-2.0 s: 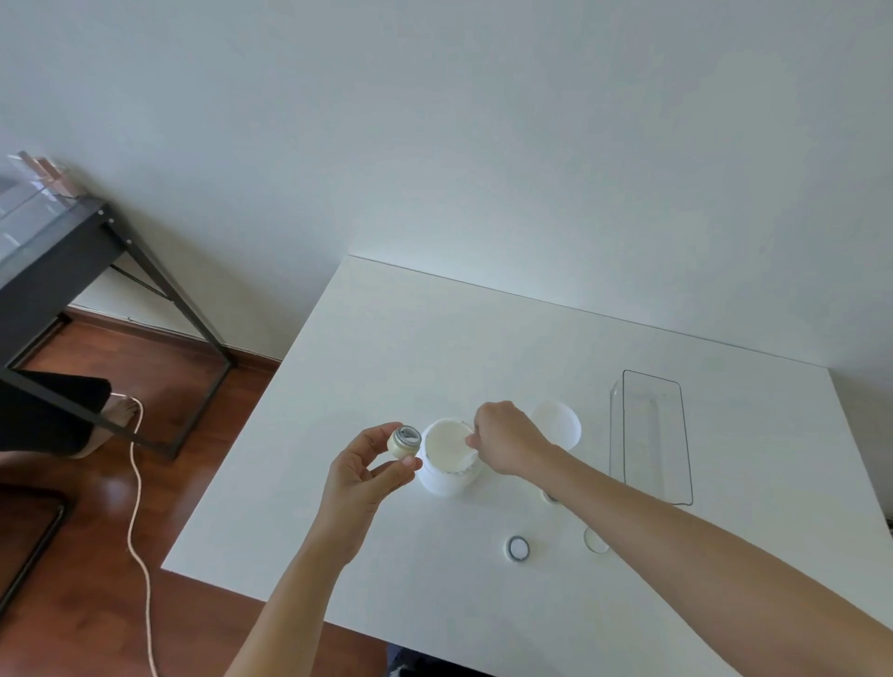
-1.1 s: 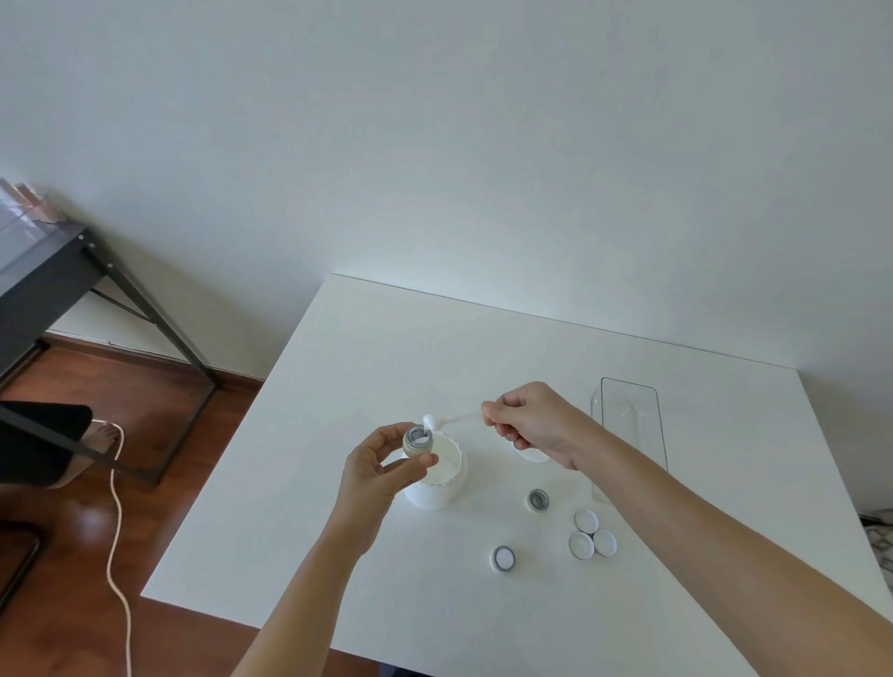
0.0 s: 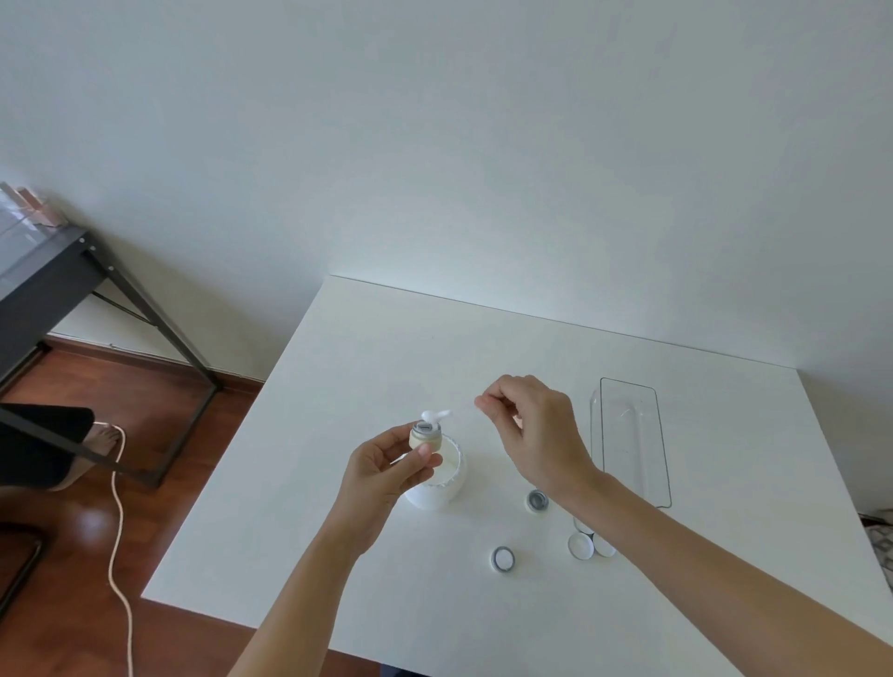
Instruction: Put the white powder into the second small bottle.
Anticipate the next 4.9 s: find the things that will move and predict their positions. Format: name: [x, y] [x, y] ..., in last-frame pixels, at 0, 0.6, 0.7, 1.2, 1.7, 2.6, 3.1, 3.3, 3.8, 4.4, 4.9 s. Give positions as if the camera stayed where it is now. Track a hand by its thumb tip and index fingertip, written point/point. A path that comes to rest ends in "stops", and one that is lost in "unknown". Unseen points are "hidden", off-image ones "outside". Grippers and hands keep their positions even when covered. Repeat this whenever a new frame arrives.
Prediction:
small glass bottle: [426, 437] [423, 434] [421, 434] [412, 444] [404, 445] [433, 442] [432, 437] [433, 437] [420, 443] [391, 453] [397, 446]
clear plastic spoon: [460, 410] [460, 429] [463, 422] [455, 442] [451, 454] [468, 409] [462, 434] [465, 437] [488, 417] [441, 459] [469, 429]
left hand: [428, 449]/[437, 428] [424, 443]/[431, 424] [423, 446]/[429, 424] [412, 457]/[416, 425] [400, 460]/[405, 433] [439, 459]/[443, 431] [437, 453]/[443, 427] [438, 453]/[442, 425] [425, 463]/[427, 432] [397, 472]/[398, 442] [403, 466]/[402, 436]
right hand: [483, 394]/[490, 412] [490, 416]/[498, 429] [500, 407]/[503, 421] [459, 412]/[468, 419] [459, 433]/[476, 449] [494, 393]/[509, 416] [485, 415]/[505, 429] [490, 421]/[508, 433] [511, 402]/[516, 421] [444, 444]/[455, 455] [488, 416]/[507, 435]

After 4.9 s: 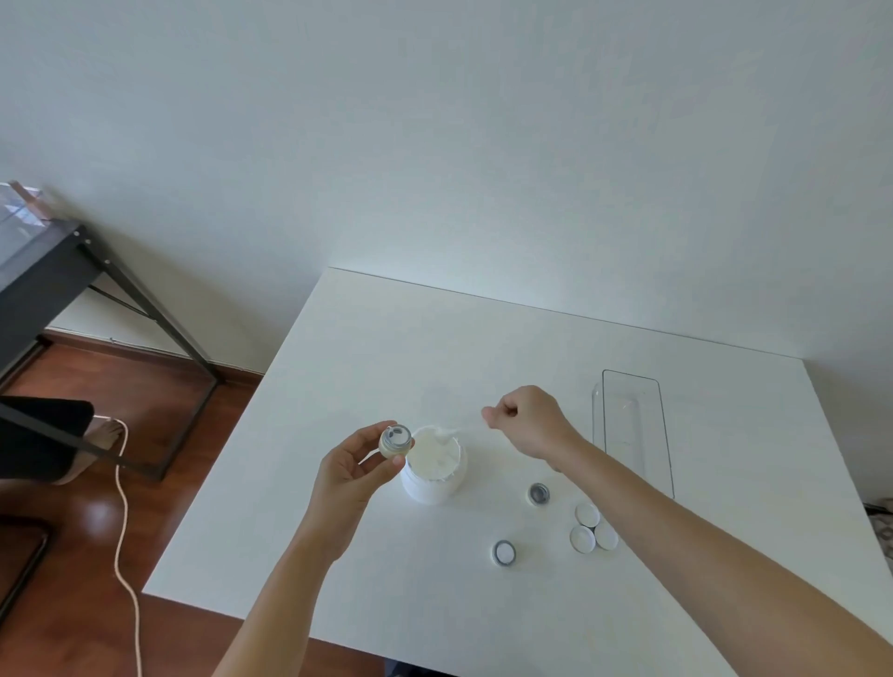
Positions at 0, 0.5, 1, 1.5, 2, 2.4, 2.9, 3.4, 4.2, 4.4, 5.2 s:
small glass bottle: [395, 441] [421, 427] [425, 423] [423, 422] [416, 430] [406, 434] [391, 434] [407, 430] [418, 424] [419, 424] [410, 427]
clear plastic spoon: [469, 423] [456, 396] [453, 401] [459, 421] [484, 404] [471, 423] [456, 443] [465, 393] [446, 406] [442, 420] [478, 410]
left hand: [402, 461]/[401, 431] [427, 446]/[427, 413] [431, 438]/[434, 409] [425, 438]/[432, 413] [422, 448]/[425, 420] [409, 452]/[412, 421] [395, 454]/[399, 423] [417, 451]/[414, 421] [426, 439]/[429, 411] [428, 439]/[431, 415] [421, 448]/[417, 416]
right hand: [487, 410]/[507, 429] [482, 374]/[492, 402] [473, 384]/[486, 395] [488, 404]/[506, 422] [506, 395]/[511, 421] [470, 454]/[462, 458] [471, 418]/[494, 437] [487, 372]/[496, 400] [466, 392]/[484, 401] [465, 402]/[488, 417] [499, 391]/[513, 413]

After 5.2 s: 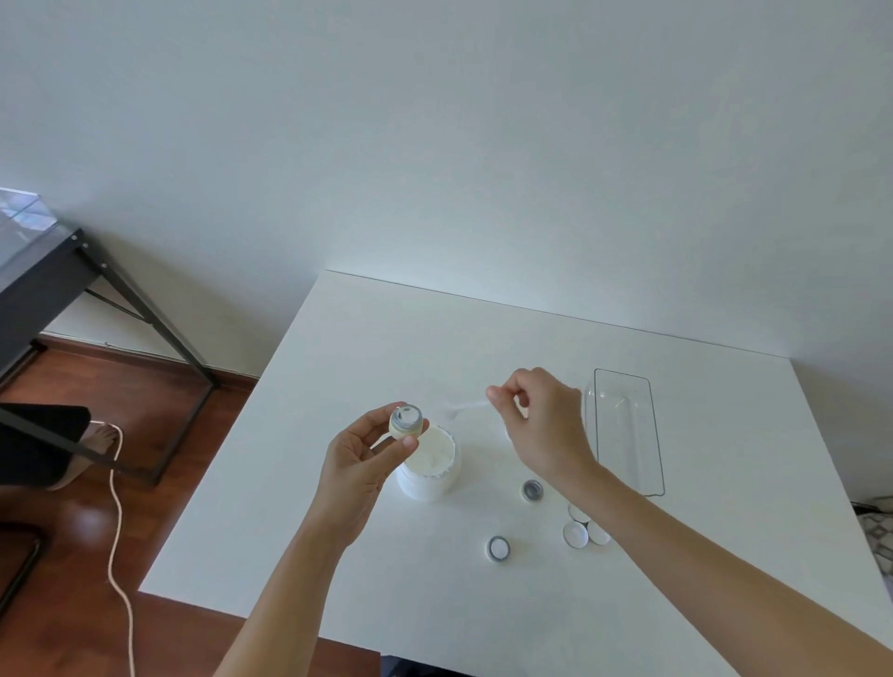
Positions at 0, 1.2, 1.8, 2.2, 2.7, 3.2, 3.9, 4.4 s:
small glass bottle: [405, 423] [401, 420] [412, 418] [418, 414] [415, 409] [419, 409] [428, 411] [431, 413]
clear plastic spoon: [472, 406] [471, 394] [462, 387] [445, 393] [452, 400] [473, 387] [468, 391] [465, 390]
left hand: [415, 443]/[412, 412] [415, 441]/[413, 415] [423, 438]/[423, 408] [419, 429]/[430, 408] [414, 423]/[427, 403] [431, 431]/[424, 399] [430, 422]/[432, 398] [417, 402]/[450, 409]
right hand: [492, 388]/[506, 408] [490, 383]/[497, 406] [486, 367]/[501, 394] [469, 375]/[479, 388] [483, 385]/[493, 396] [502, 371]/[518, 404] [497, 372]/[508, 402] [493, 372]/[505, 403]

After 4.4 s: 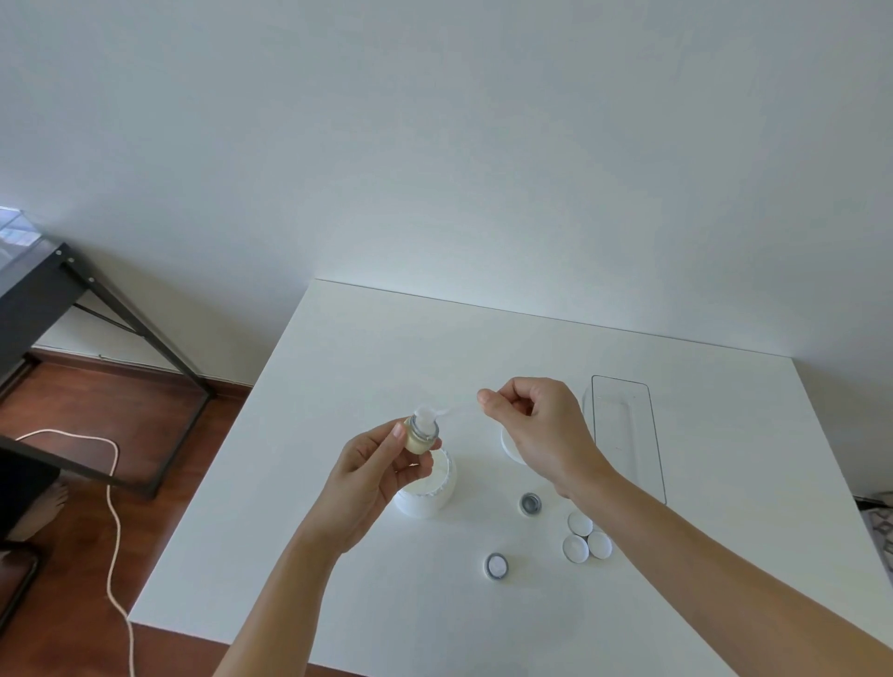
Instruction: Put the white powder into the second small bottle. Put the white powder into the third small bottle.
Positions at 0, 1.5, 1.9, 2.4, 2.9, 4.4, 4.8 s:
small glass bottle: [420, 434] [379, 435] [388, 437] [402, 439] [412, 444] [442, 478] [505, 510]
clear plastic spoon: [455, 409] [459, 469] [465, 453] [480, 404] [463, 420] [529, 445] [662, 474]
left hand: [405, 423]/[440, 428] [358, 432]/[394, 429] [369, 438]/[399, 428] [387, 447]/[406, 421] [404, 455]/[416, 423] [458, 509]/[445, 457] [513, 534]/[511, 489]
right hand: [483, 390]/[497, 422] [495, 462]/[481, 472] [481, 439]/[483, 454] [507, 388]/[504, 404] [487, 391]/[486, 409] [545, 449]/[544, 454] [693, 500]/[688, 500]

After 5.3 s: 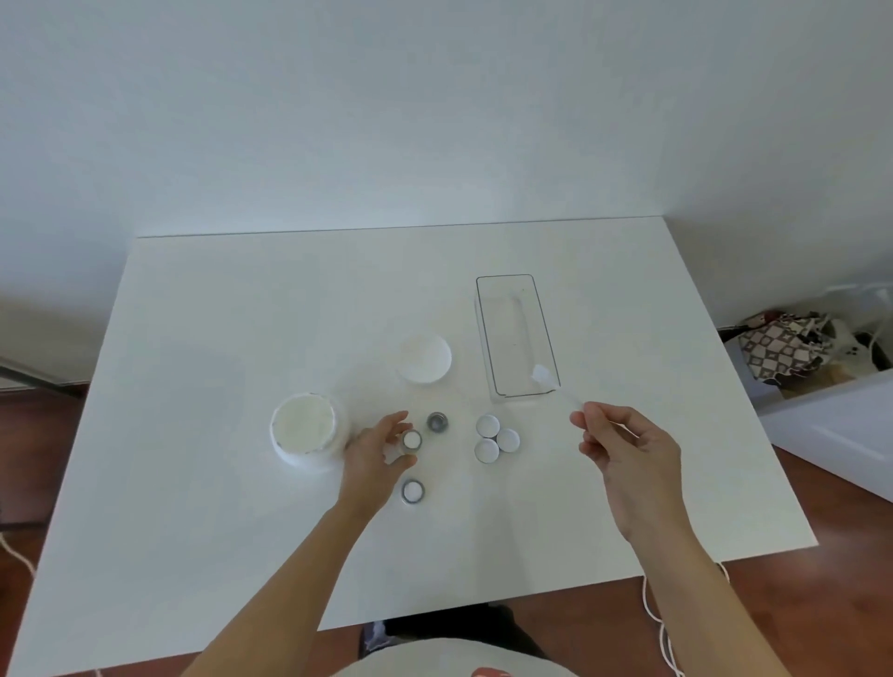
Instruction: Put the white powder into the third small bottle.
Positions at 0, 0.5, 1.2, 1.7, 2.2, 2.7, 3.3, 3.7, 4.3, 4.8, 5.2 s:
small glass bottle: [437, 422] [437, 422] [363, 393] [207, 470] [207, 480] [226, 452] [273, 411] [267, 406] [265, 406] [232, 427] [222, 439]
clear plastic spoon: [564, 392] [562, 393] [512, 388] [323, 396] [308, 424] [325, 398] [311, 381] [279, 411] [285, 406] [305, 416] [317, 421]
left hand: [412, 461]/[405, 416] [440, 443]/[432, 399] [381, 407]/[372, 375] [236, 479]/[216, 454] [232, 492]/[210, 468] [251, 467]/[229, 436] [295, 432]/[274, 399] [290, 424]/[272, 394] [286, 426]/[267, 394] [257, 445]/[231, 415] [248, 456]/[221, 428]
right hand: [588, 409]/[583, 410] [584, 418]/[576, 410] [516, 383]/[514, 396] [353, 373]/[348, 396] [298, 398]/[318, 402] [347, 374]/[368, 385] [327, 353]/[349, 374] [295, 381]/[317, 392] [316, 374]/[333, 390] [324, 412]/[330, 415] [310, 394]/[330, 401]

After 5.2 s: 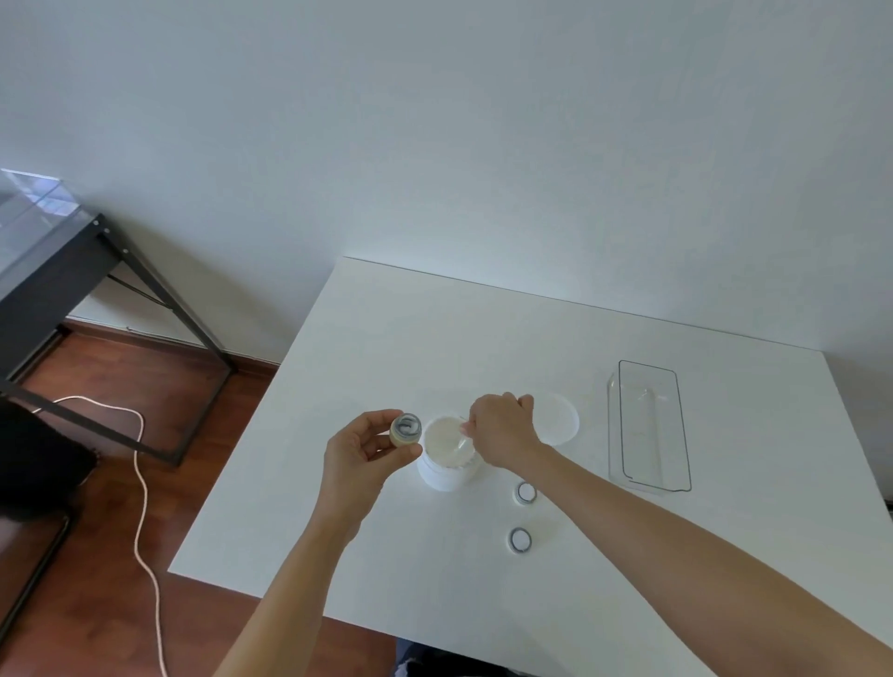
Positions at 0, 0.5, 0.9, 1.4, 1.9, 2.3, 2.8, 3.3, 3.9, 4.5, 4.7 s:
small glass bottle: [405, 430] [420, 426] [446, 411] [449, 404] [445, 405] [419, 416] [400, 426] [421, 428] [449, 411] [446, 403] [436, 406]
clear plastic spoon: [462, 442] [492, 400] [480, 385] [468, 398] [476, 404] [469, 420] [465, 443] [497, 399] [479, 385] [481, 403] [504, 379]
left hand: [416, 452]/[405, 421] [430, 447]/[420, 418] [456, 434]/[445, 401] [461, 424]/[449, 396] [456, 426]/[444, 396] [430, 438]/[417, 406] [411, 448]/[399, 418] [432, 450]/[421, 419] [459, 434]/[450, 400] [458, 425]/[450, 393] [450, 430]/[439, 397]
right hand: [462, 417]/[477, 429] [511, 384]/[521, 408] [498, 362]/[502, 386] [483, 376]/[501, 391] [504, 379]/[516, 399] [481, 400]/[491, 409] [467, 415]/[480, 427] [519, 379]/[521, 404] [501, 360]/[510, 381] [508, 390]/[518, 402] [530, 369]/[534, 386]

